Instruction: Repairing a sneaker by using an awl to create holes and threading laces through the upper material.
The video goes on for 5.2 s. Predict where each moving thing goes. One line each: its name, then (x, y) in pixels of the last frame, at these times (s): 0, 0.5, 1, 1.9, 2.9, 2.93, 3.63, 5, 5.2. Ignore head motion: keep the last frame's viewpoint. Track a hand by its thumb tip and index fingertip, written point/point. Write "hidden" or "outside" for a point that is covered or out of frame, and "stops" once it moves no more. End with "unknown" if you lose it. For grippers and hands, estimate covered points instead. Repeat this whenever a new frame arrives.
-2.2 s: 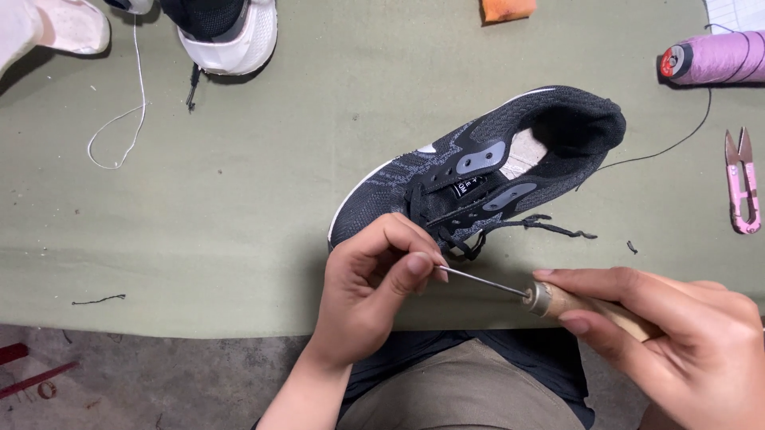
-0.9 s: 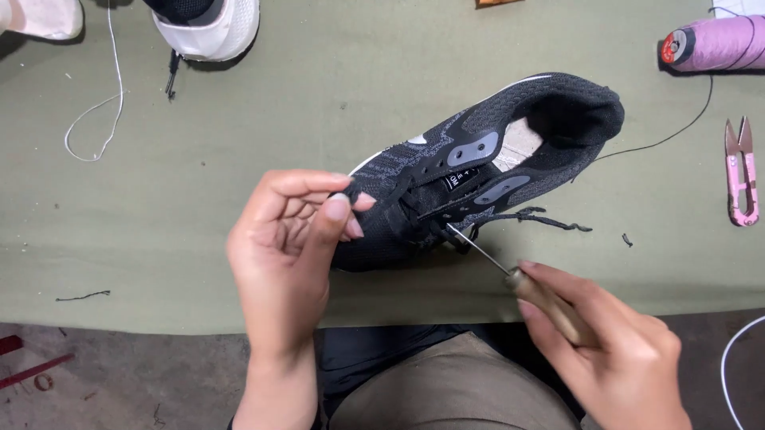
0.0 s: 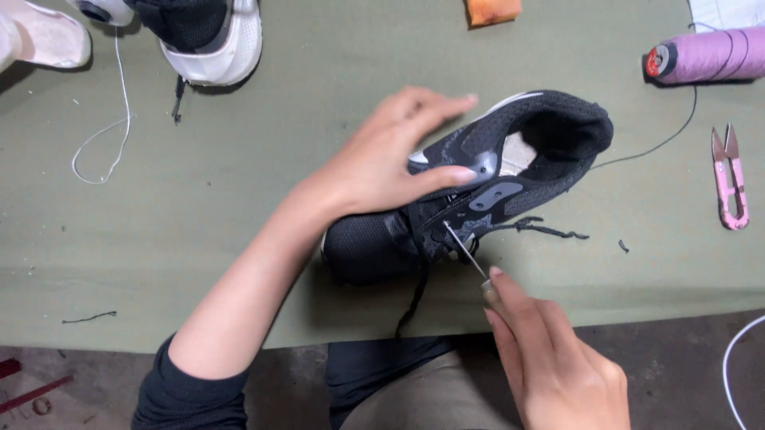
black knit sneaker with white sole: (476, 185) (442, 147) (438, 143) (438, 143) (438, 143) (438, 143) (438, 143) (438, 143) (441, 165)
awl with wooden handle: (493, 293) (517, 260) (594, 231) (561, 211) (533, 195) (533, 195) (526, 193) (521, 185) (523, 184)
black shoelace: (428, 248) (488, 223) (442, 215) (413, 135) (474, 109) (476, 109) (458, 157) (436, 186) (461, 132)
left hand: (468, 176)/(475, 102) (394, 135)/(386, 113) (419, 206)/(403, 205) (398, 99)/(430, 104) (446, 125)/(433, 82) (441, 132)/(427, 87) (421, 197)/(420, 182) (427, 162)/(427, 150) (431, 152)/(437, 134)
right hand: (499, 311)/(498, 272) (535, 272)/(529, 238) (591, 253)/(617, 230) (575, 222)/(599, 213) (557, 198)/(567, 189) (557, 198)/(566, 189) (554, 195)/(558, 183) (550, 177)/(533, 180) (552, 177)/(534, 178)

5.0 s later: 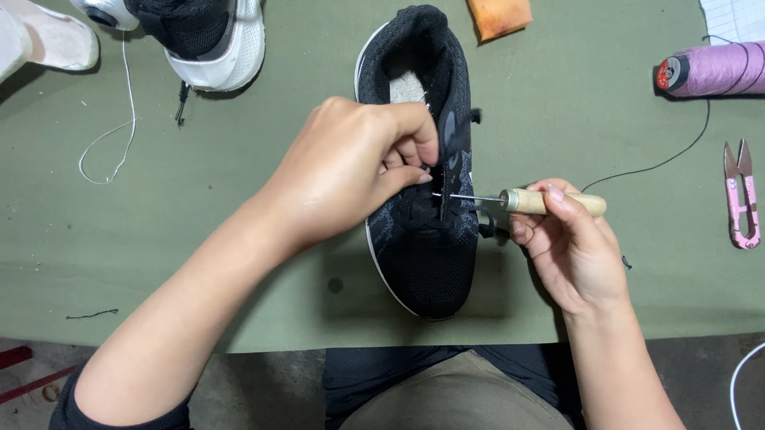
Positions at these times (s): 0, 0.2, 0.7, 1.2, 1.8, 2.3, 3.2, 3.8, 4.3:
black knit sneaker with white sole: (428, 185) (428, 189) (431, 198) (433, 197) (433, 199) (433, 199) (436, 201) (440, 182) (435, 158)
awl with wooden handle: (520, 201) (523, 200) (524, 201) (531, 208) (526, 220) (533, 228) (517, 244) (536, 247) (516, 261)
black shoelace: (430, 203) (457, 149) (463, 156) (465, 156) (463, 151) (461, 150) (461, 154) (463, 156) (457, 147)
left hand: (422, 178)/(421, 168) (426, 168)/(432, 151) (442, 167)/(434, 162) (437, 160)/(435, 163) (424, 165)/(428, 165) (422, 163)/(420, 175) (425, 170)/(431, 183) (412, 185)/(420, 188) (439, 189)/(430, 204)
right hand: (550, 194)/(532, 197) (552, 194)/(534, 195) (553, 196)/(538, 195) (559, 203)/(548, 201) (543, 225)/(545, 212) (543, 232)/(550, 221) (506, 257)/(535, 239) (534, 251)/(554, 242) (520, 275)/(537, 268)

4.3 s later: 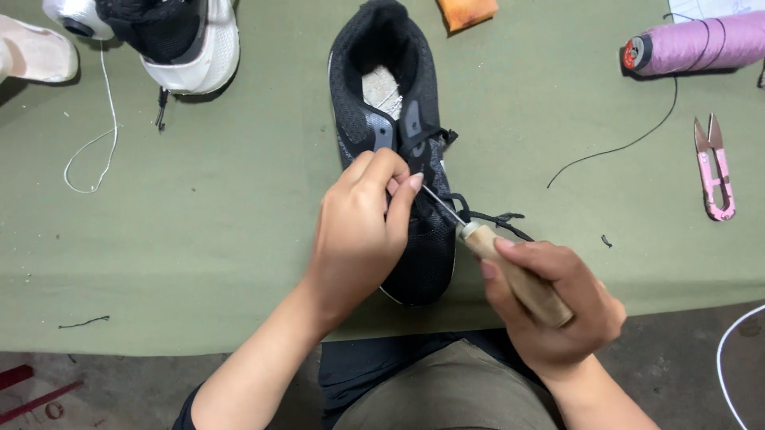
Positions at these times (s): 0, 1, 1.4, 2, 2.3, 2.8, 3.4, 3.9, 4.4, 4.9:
black knit sneaker with white sole: (404, 149) (403, 148) (403, 149) (396, 146) (404, 205) (404, 154) (414, 162) (430, 119) (441, 120) (444, 119)
awl with wooden handle: (488, 245) (474, 263) (478, 257) (456, 137) (370, 62) (448, 270) (394, 278) (485, 240) (497, 226) (513, 218)
black shoelace: (424, 137) (426, 133) (425, 136) (419, 141) (460, 211) (428, 143) (440, 153) (449, 91) (462, 95) (463, 92)
left hand: (410, 179)/(402, 194) (406, 175)/(395, 195) (410, 177)/(405, 188) (410, 181)/(403, 193) (405, 179)/(400, 188) (411, 182)/(397, 200) (416, 194)/(404, 208) (445, 140)/(440, 165) (456, 140)/(453, 166) (458, 139)/(452, 165)
right hand: (492, 258)/(508, 250) (470, 287)/(483, 282) (484, 293)/(478, 278) (405, 151)/(445, 151) (336, 61)/(386, 62) (429, 365)/(471, 311) (364, 329)/(368, 325) (462, 307)/(471, 266) (496, 268)/(481, 233) (529, 226)/(488, 215)

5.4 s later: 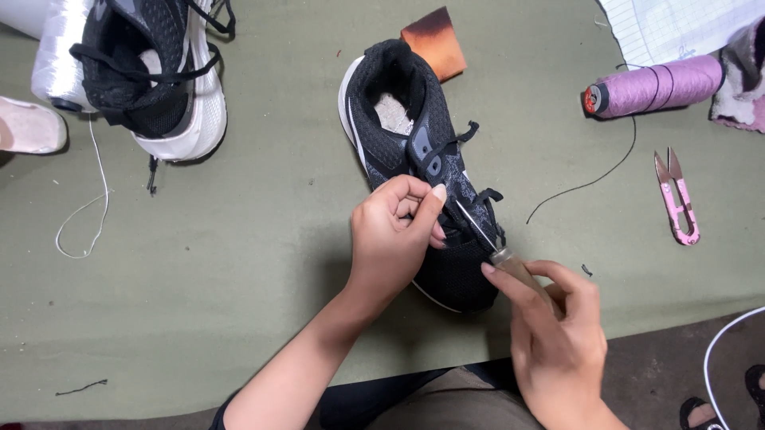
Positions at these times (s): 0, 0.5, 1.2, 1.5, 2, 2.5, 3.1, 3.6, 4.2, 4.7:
black knit sneaker with white sole: (428, 171) (424, 163) (425, 161) (426, 162) (417, 161) (428, 160) (433, 161) (435, 165) (439, 161) (451, 169)
awl with wooden handle: (504, 260) (506, 254) (510, 250) (523, 243) (501, 249) (457, 279) (457, 282) (511, 266) (484, 263) (534, 283)
black shoelace: (446, 146) (439, 135) (439, 132) (439, 133) (427, 122) (441, 125) (447, 127) (453, 135) (461, 135) (476, 149)
left hand: (441, 191)/(438, 212) (439, 180)/(435, 201) (438, 179)/(434, 198) (441, 180)/(436, 199) (425, 177)/(418, 191) (444, 176)/(430, 195) (444, 180)/(434, 197) (444, 181)/(435, 200) (451, 181)/(441, 198) (462, 192)/(452, 210)
right hand: (528, 300)/(490, 276) (546, 275)/(531, 248) (516, 275)/(521, 235) (534, 262)/(544, 232) (516, 271)/(515, 234) (456, 314)/(463, 237) (444, 319)/(431, 293) (543, 303)/(531, 257) (485, 299)/(499, 255) (554, 333)/(547, 277)

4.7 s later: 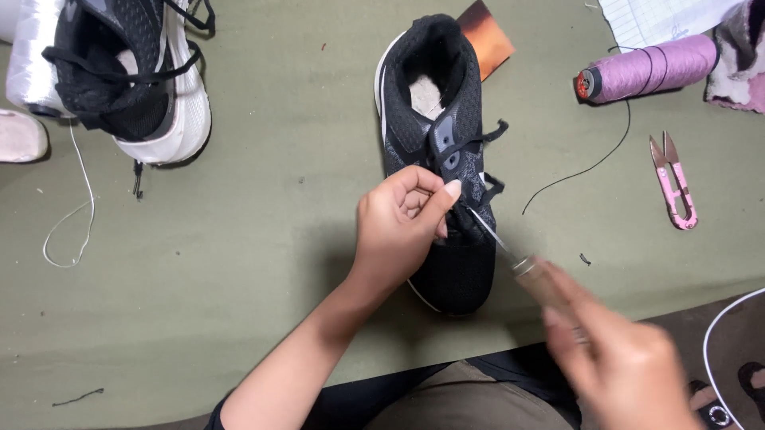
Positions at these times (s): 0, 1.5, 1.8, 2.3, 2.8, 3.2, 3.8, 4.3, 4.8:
black knit sneaker with white sole: (443, 162) (449, 161) (449, 160) stops
awl with wooden handle: (532, 275) (557, 165) (579, 198) (579, 198) (579, 198) (542, 178) (538, 198) (515, 199) (510, 196)
black shoelace: (469, 141) (480, 128) (477, 134) (481, 139) stops
left hand: (455, 185)/(446, 205) (460, 185)/(449, 201) (459, 181)/(453, 199) (462, 183)/(463, 194) (464, 181)/(455, 206) stops
right hand: (554, 324)/(545, 268) (554, 177)/(563, 163) (475, 189)/(483, 192) (484, 189)/(489, 188) (484, 192)/(489, 191) (533, 184)/(547, 169) (546, 213)/(534, 193) (572, 190)/(553, 205) (556, 193)/(559, 201)

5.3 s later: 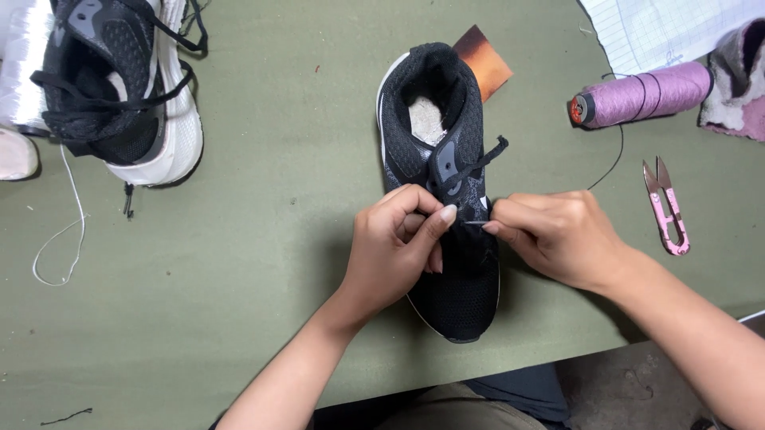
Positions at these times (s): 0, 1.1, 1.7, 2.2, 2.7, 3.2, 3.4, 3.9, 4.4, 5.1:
black knit sneaker with white sole: (442, 188) (442, 187) (445, 186) (447, 187) (448, 190) (444, 192) (431, 197) (445, 202) (442, 205) (404, 241)
awl with wooden handle: (488, 223) (491, 216) (485, 231) (528, 224) (513, 263) (508, 244) (503, 252) (511, 253) (519, 256) (503, 254)
black shoelace: (475, 167) (473, 169) (458, 231) (461, 231) (462, 236) (457, 237) (446, 244) (447, 241) (448, 252) (442, 254)
left hand: (450, 210)/(449, 223) (452, 210)/(439, 232) (450, 209)/(436, 226) (456, 210)/(443, 227) (452, 213)/(455, 220) (436, 211)/(443, 217) (427, 213)/(433, 221) (420, 198)/(386, 153) (408, 199)/(393, 149) (373, 177)/(354, 191)
right hand: (492, 213)/(517, 236) (501, 210)/(549, 219) (480, 224)/(526, 226) (471, 240)/(489, 228) (473, 227)/(473, 232) (476, 222)/(473, 218) (461, 225)/(463, 223) (474, 233)/(483, 235) (480, 229)/(485, 237) (460, 229)/(468, 237)

